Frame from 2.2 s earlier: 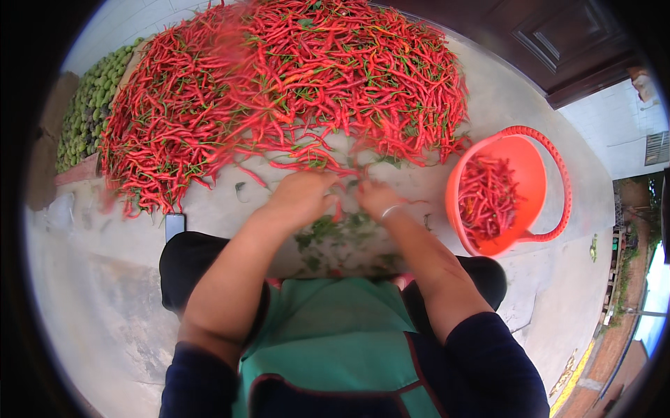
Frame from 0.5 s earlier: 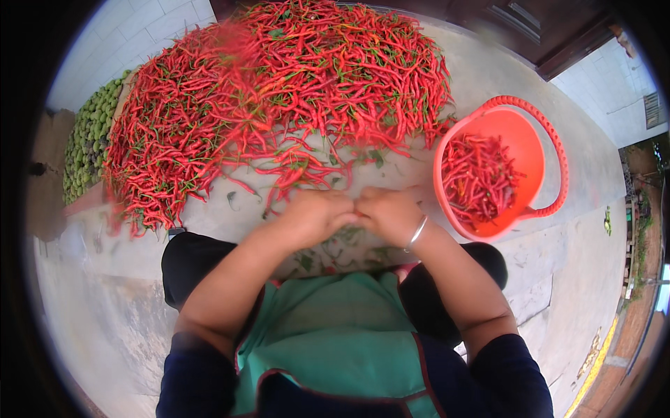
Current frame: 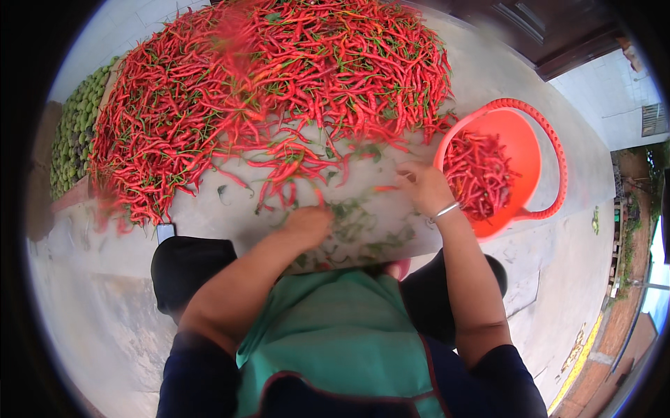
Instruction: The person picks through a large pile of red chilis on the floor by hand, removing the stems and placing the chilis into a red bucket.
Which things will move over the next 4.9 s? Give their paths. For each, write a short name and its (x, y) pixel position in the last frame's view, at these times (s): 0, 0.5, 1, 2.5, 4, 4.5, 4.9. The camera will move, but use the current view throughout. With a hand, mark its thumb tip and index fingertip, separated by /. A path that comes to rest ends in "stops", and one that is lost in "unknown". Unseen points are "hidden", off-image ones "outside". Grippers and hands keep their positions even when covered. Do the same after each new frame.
small bunch of red chilis: (318, 195) (322, 199) (325, 191) hidden (354, 216) hidden hidden
left hand: (326, 234)/(325, 220) (298, 180)/(296, 173) (313, 189)/(316, 168) (340, 221)/(342, 215) (342, 221)/(331, 216) (298, 193)/(296, 181) (286, 180)/(287, 173)
right hand: (401, 182)/(404, 171) (333, 205)/(333, 199) (336, 199)/(338, 193) (360, 281)/(355, 276) (349, 227)/(355, 220) (448, 164)/(457, 138) (318, 171)/(326, 157)

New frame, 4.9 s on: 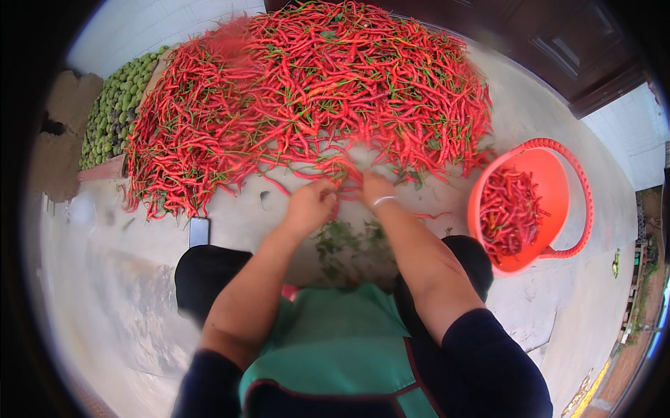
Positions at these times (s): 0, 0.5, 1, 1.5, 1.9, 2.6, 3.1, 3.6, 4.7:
handful of red chilis: (343, 173) (403, 153) (415, 173) (417, 182) (408, 186) (415, 203) (417, 206) (402, 203) (427, 215)
left hand: (329, 196)/(330, 189) (352, 170)/(354, 162) (375, 167)/(374, 155) (381, 172)/(389, 178) (373, 180)/(374, 169) (393, 210)/(395, 201) (387, 200)/(385, 191) (388, 198)/(391, 186) (427, 228)/(419, 235)
right hand: (358, 191)/(367, 178) (415, 177)/(422, 173) (419, 184)/(415, 189) (409, 194)/(405, 175) (405, 193)/(398, 196) (416, 198)/(407, 203) (418, 203)/(410, 211) (414, 217)/(418, 208) (427, 225)/(418, 218)

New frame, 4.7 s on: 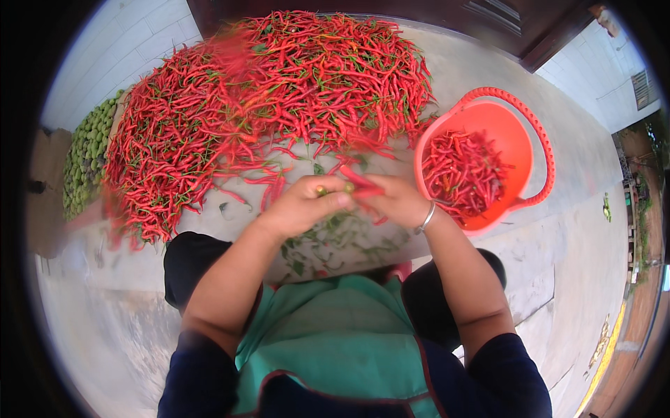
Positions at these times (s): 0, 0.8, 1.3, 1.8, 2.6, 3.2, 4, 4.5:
few slender red chilis: hidden (328, 171) (328, 171) (328, 171) (326, 170) (358, 171) (366, 179) (356, 194)
left hand: (349, 195)/(347, 205) (319, 200)/(319, 188) (331, 204)/(324, 204) (354, 214)/(349, 201) (316, 185)/(313, 175) (346, 195)/(347, 191) (343, 185)/(343, 183) (346, 201)/(348, 197)
right hand: (359, 195)/(352, 192) (353, 199)/(360, 194) (347, 181)/(345, 184) (462, 175)/(477, 158) (347, 175)/(345, 166) (348, 177)/(332, 175) (378, 157)/(353, 156) (367, 171)/(338, 167)

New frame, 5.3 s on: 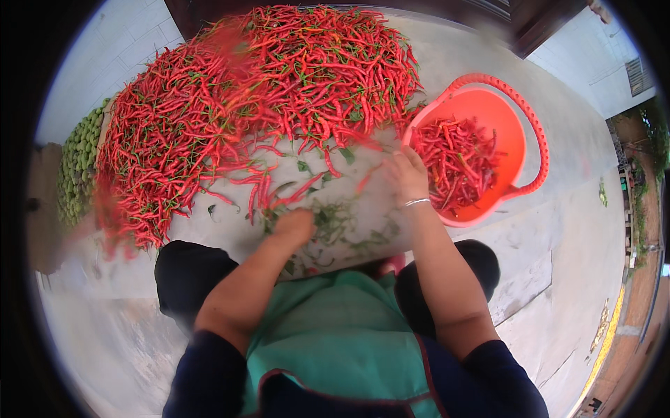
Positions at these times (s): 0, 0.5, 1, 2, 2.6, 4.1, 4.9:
bunch of long red chilis: (300, 191) (306, 190) (304, 183) (351, 166) (345, 144) (350, 172) hidden
left hand: (317, 223)/(311, 218) (278, 215)/(273, 209) (284, 194)/(283, 194) (327, 195)/(327, 197) (298, 171)/(298, 169) (334, 199)/(338, 206) (348, 208)/(345, 198)
right hand: (396, 151)/(398, 147) (324, 187)/(331, 182) (299, 192)/(302, 197) (337, 165)/(340, 163) (363, 163)/(371, 150) (348, 163)/(329, 170) (468, 139)/(436, 142)

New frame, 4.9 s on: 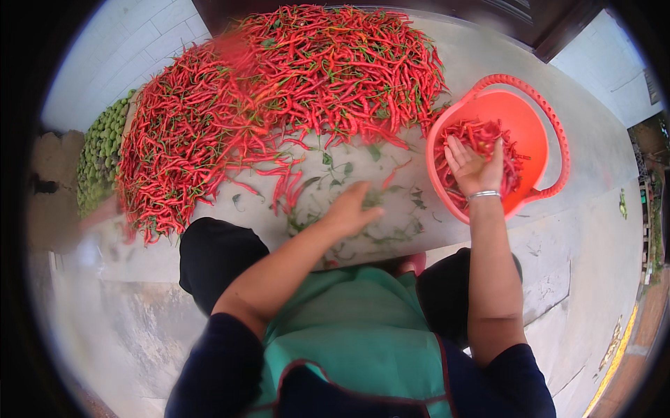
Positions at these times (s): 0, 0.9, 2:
red chilis with green stems: (293, 193) (323, 173) (369, 187)
left hand: (372, 202)/(369, 192) (335, 193)/(328, 186) (366, 203)/(369, 205)
right hand: (489, 137)/(459, 141) (332, 185)/(336, 181) (375, 157)/(364, 158)

